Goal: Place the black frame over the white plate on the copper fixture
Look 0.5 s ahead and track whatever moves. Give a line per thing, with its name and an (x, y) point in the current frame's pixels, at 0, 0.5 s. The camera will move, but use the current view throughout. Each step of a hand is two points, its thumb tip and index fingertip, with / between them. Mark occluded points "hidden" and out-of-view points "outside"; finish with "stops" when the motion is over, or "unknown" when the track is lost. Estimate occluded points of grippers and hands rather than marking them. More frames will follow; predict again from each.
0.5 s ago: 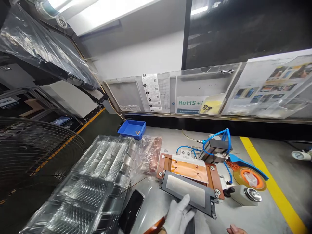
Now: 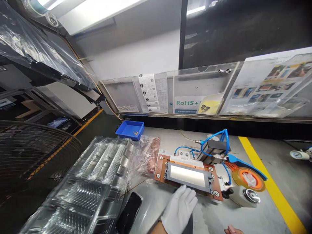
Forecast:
black frame with pale panel: (188, 177) (188, 170)
left hand: (183, 186)/(186, 185) (188, 183)/(191, 179)

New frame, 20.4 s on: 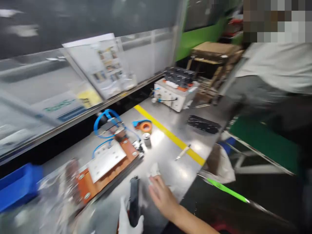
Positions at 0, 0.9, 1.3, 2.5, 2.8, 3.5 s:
black plastic frame: (134, 200) (135, 209) (131, 212) (129, 206) stops
small white wipe: hidden (130, 204) (139, 174) (143, 128) (140, 131) hidden
left hand: (135, 213)/(118, 201) outside/(126, 217) outside/(121, 219) unknown
right hand: (151, 188)/(147, 180) (143, 206)/(132, 205) (143, 181)/(140, 174) (145, 129)/(146, 128) unknown

